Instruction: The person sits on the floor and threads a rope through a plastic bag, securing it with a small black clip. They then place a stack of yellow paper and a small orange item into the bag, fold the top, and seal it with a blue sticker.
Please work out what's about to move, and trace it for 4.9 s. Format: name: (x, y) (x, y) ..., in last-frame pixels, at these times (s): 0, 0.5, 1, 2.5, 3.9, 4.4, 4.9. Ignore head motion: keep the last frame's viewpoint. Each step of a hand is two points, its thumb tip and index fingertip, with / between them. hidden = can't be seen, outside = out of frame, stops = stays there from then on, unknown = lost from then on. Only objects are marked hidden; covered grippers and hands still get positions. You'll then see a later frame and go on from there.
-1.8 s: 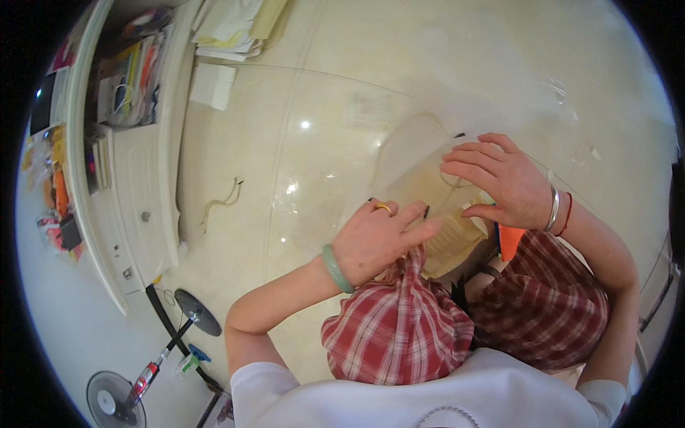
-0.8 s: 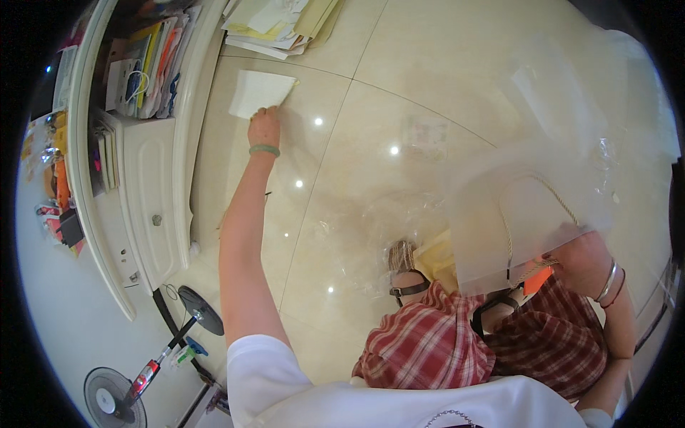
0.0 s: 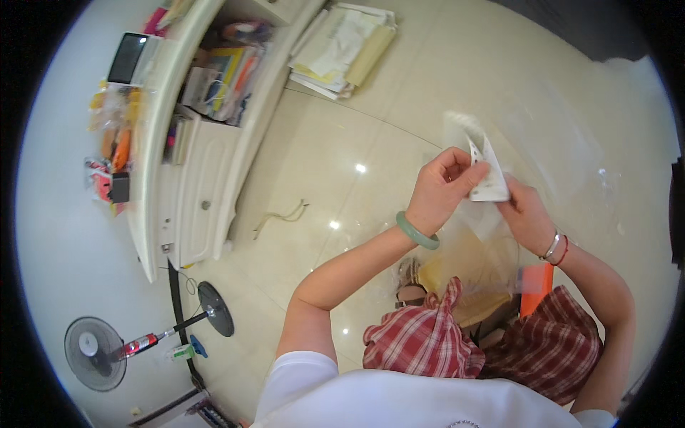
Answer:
white paper card: (485, 169) (274, 80) (160, 98) hidden hidden hidden hidden
beige rope handle with black tips: (509, 225) (503, 239) (503, 239) (512, 229) (493, 219) (495, 258) (504, 234)
left hand: (482, 172)/(475, 165) (271, 115)/(280, 120) (158, 127)/(161, 122) (477, 277)/(506, 261) (488, 267)/(496, 260) (507, 238)/(507, 226) (506, 236)/(504, 228)
right hand: (489, 198)/(487, 174) (472, 142)/(459, 130) (519, 184)/(510, 182) (530, 272)/(526, 271) (522, 224)/(520, 222) (523, 232)/(520, 231) (521, 229)/(516, 241)

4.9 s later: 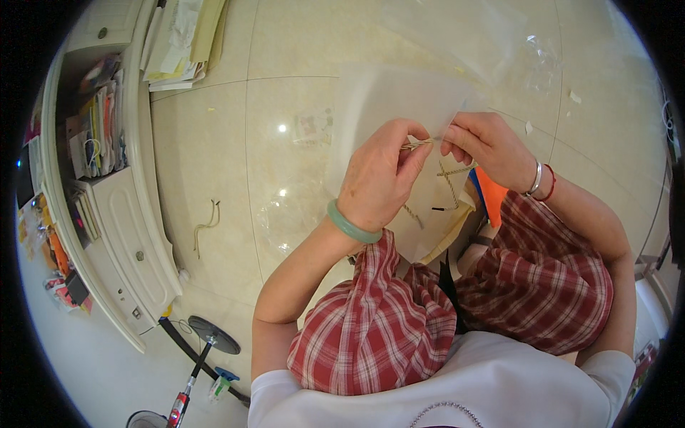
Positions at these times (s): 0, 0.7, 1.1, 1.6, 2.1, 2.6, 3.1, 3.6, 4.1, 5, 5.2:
frosted plastic gift bag: (412, 150) (419, 158) (411, 141) (404, 118) (398, 119) (399, 118) (400, 118) (402, 111) (390, 94) (381, 116) (377, 114)
beige rope handle with black tips: (409, 150) (404, 168) (380, 153) (406, 166) (413, 167) (414, 164) (412, 171) (396, 176) (363, 173) (161, 244) (195, 224)
beige rope handle with black tips: (448, 177) (446, 184) (448, 161) (450, 132) (450, 104) (452, 105) (463, 108) (463, 89) hidden hidden hidden
left hand: (426, 146)/(419, 136) (424, 149)/(430, 131) (357, 118)/(351, 93) (428, 180)/(412, 173) (413, 165)/(420, 160) (418, 165)/(421, 167) (433, 170)/(421, 158) (425, 163)/(426, 154) (340, 131)/(357, 143) (167, 256)/(166, 255) (197, 226)/(193, 226)
right hand: (444, 131)/(445, 147) (444, 139)/(446, 149) (458, 110)/(455, 126) (455, 117)/(440, 123) (440, 167)/(429, 161) (444, 161)/(442, 157) (449, 150)/(457, 164) (454, 138)/(443, 140) (455, 117)/(454, 99) (452, 91)/(459, 87) (449, 100)/(454, 101)

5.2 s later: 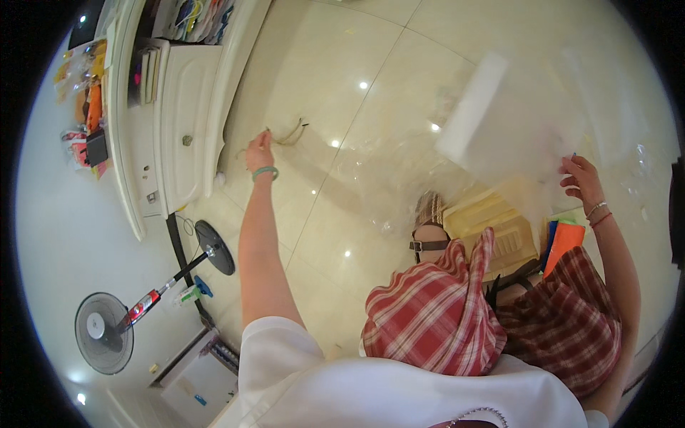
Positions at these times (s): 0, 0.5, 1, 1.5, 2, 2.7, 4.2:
frosted plastic gift bag: (505, 131) (553, 136) (535, 200) (547, 208) (553, 195) (545, 175) (540, 169)
beige rope handle with black tips: (268, 133) (287, 137) hidden hidden hidden hidden hidden
beige rope handle with black tips: hidden (610, 172) (552, 194) (554, 192) (558, 193) (556, 169) (551, 167)
left hand: (268, 135)/(263, 133) (360, 56)/(368, 49) (538, 179)/(547, 172) (518, 206)/(532, 172) (535, 206)/(540, 180) (534, 216)/(535, 209) (534, 221)/(534, 209)
right hand: (565, 157)/(564, 159) (580, 201)/(582, 194) (556, 238)/(554, 226) (559, 221)/(561, 207) (535, 235)/(545, 223) (554, 222)/(556, 214) (552, 227)/(552, 229)

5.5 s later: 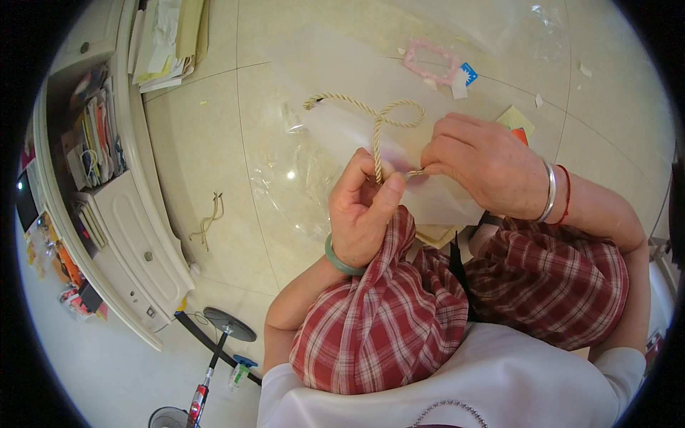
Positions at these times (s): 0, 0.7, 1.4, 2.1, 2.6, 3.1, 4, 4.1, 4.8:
frosted plastic gift bag: (385, 128) (385, 118) (379, 114) (393, 121) (412, 147) (398, 145) (407, 134) (407, 134) (420, 144)
beige rope handle with black tips: (381, 116) (376, 109) (378, 110) (408, 112) (372, 133) (375, 168) (405, 150) (405, 150) (389, 172)
left hand: (394, 180)/(394, 171) (411, 180)/(407, 165) (411, 178)/(405, 173) (312, 146)/(310, 135) (360, 122)/(366, 108) (366, 159)/(391, 164) (408, 159)/(407, 150) (409, 161)/(407, 151) (409, 162)/(415, 147)
right hand: (435, 174)/(438, 164) (433, 170)/(436, 161) (432, 171)/(444, 161) (443, 181)/(452, 170) (445, 198)/(450, 187) (429, 122)/(403, 108) (436, 142)/(431, 137) (438, 142)/(433, 139) (450, 128)/(446, 124)

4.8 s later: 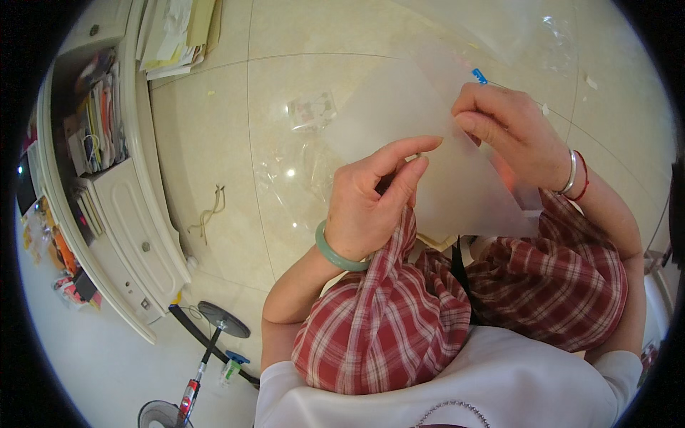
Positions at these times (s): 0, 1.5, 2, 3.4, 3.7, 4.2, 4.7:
frosted plastic gift bag: (433, 144) (415, 121) (408, 122) (391, 71) (425, 75) hidden hidden
beige rope handle with black tips: (398, 171) (203, 236) stops
large translucent plastic sheet: (479, 21) (479, 21) (479, 21) outside outside (313, 21) (285, 68)
left hand: (423, 161)/(428, 147) (354, 193)/(371, 170) (309, 165)/(311, 158) (336, 116)/(333, 113) (337, 117)/(327, 108) (346, 134)/(339, 123) (452, 141)/(440, 117)
right hand: (464, 130)/(459, 126) (461, 178)/(430, 154) (536, 24)/(537, 37) (542, 21)/(526, 13) (569, 34)/(557, 30) (472, 34)/(443, 32) (437, 73)/(404, 51)

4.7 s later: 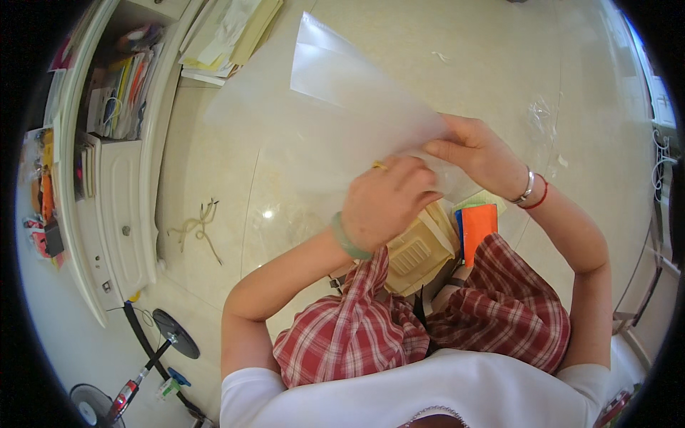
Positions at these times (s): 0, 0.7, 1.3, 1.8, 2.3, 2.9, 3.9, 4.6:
large translucent plastic sheet: (326, 118) (310, 148) (297, 114) (266, 173) (301, 183) (361, 220) (400, 202) (402, 173)
left hand: (433, 201)/(428, 182) (426, 197)/(406, 172) (423, 173)/(451, 167) (387, 193)/(390, 178) (397, 205)/(385, 197) (327, 217)/(356, 166) (394, 186)/(409, 141) (387, 236)/(395, 223)
right hand: (432, 149)/(412, 129) (446, 183)/(426, 159) (434, 180)/(428, 162) (416, 194)/(410, 183) (424, 204)/(423, 200) (463, 183)/(466, 181) (479, 155)/(481, 156) (502, 177)/(494, 167)

